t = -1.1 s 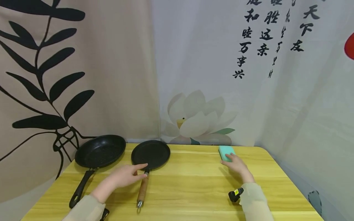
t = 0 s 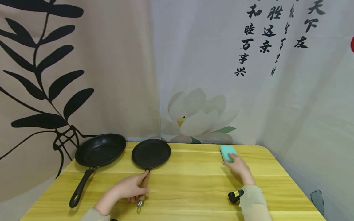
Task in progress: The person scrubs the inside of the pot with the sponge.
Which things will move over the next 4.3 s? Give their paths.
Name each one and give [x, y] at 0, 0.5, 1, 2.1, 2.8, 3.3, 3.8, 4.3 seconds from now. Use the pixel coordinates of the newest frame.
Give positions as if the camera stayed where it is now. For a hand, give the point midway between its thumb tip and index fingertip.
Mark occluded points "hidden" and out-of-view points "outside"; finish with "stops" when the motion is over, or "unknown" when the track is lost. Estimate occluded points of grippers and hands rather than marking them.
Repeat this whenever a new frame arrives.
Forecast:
small black pan with wooden handle: [151, 155] [152, 156] [154, 156] [170, 157] stops
turquoise sponge: [229, 153] [230, 154] [230, 155] [231, 155] [231, 153] [228, 151] [220, 147] [215, 149]
left hand: [147, 179] [148, 180] [153, 181] [169, 184] [172, 183] stops
right hand: [223, 157] [225, 158] [226, 158] [228, 159] [228, 156] [225, 154] [218, 151] [212, 151]

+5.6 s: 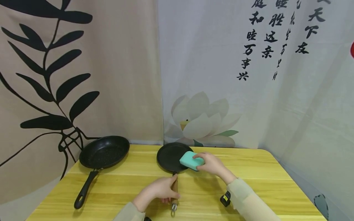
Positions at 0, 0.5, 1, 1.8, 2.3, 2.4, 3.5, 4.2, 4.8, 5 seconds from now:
turquoise sponge: [192, 161] [188, 162] [185, 162] [182, 162] [181, 162] [181, 162] [176, 161] [173, 161] [171, 161] [170, 160]
right hand: [191, 163] [187, 165] [184, 163] [181, 164] [179, 164] [179, 165] [173, 165] [170, 164] [168, 164] [166, 164]

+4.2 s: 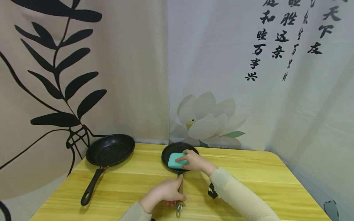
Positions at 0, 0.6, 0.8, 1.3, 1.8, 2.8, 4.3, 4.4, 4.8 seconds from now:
turquoise sponge: [179, 161] [176, 161] [176, 160] [174, 159] [171, 156] [172, 152] [175, 150] [176, 150] [180, 150]
right hand: [176, 164] [173, 164] [171, 164] [169, 162] [167, 159] [167, 155] [170, 152] [171, 152] [175, 151]

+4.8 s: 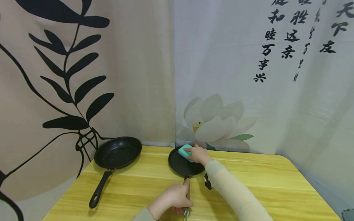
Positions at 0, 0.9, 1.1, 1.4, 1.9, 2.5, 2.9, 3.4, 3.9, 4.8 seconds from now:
turquoise sponge: [187, 152] [192, 155] [192, 156] [192, 158] [191, 160] [190, 162] [187, 163] [183, 163] [180, 163] [179, 159]
right hand: [182, 154] [186, 157] [187, 158] [187, 160] [186, 162] [185, 165] [181, 165] [178, 166] [174, 165] [173, 161]

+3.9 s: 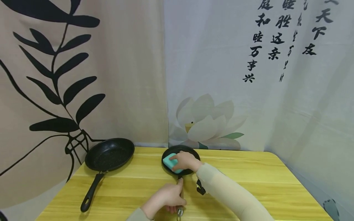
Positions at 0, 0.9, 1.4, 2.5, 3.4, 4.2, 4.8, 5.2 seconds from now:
turquoise sponge: [173, 163] [172, 159] [172, 157] [174, 154] [175, 154] [180, 153] [184, 154] [186, 154]
right hand: [167, 165] [166, 161] [167, 159] [169, 155] [170, 154] [174, 153] [179, 154] [180, 155]

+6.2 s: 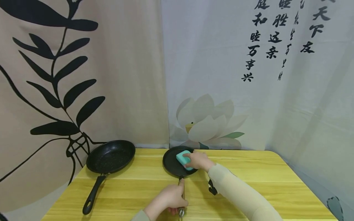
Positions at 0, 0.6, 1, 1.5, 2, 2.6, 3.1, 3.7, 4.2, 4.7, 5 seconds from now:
turquoise sponge: [186, 160] [184, 162] [182, 163] [178, 163] [176, 164] [174, 163] [173, 162] [173, 158] [175, 156] [177, 154] [179, 153]
right hand: [180, 161] [179, 164] [177, 166] [173, 167] [170, 167] [169, 166] [168, 164] [168, 160] [169, 156] [172, 155] [174, 154]

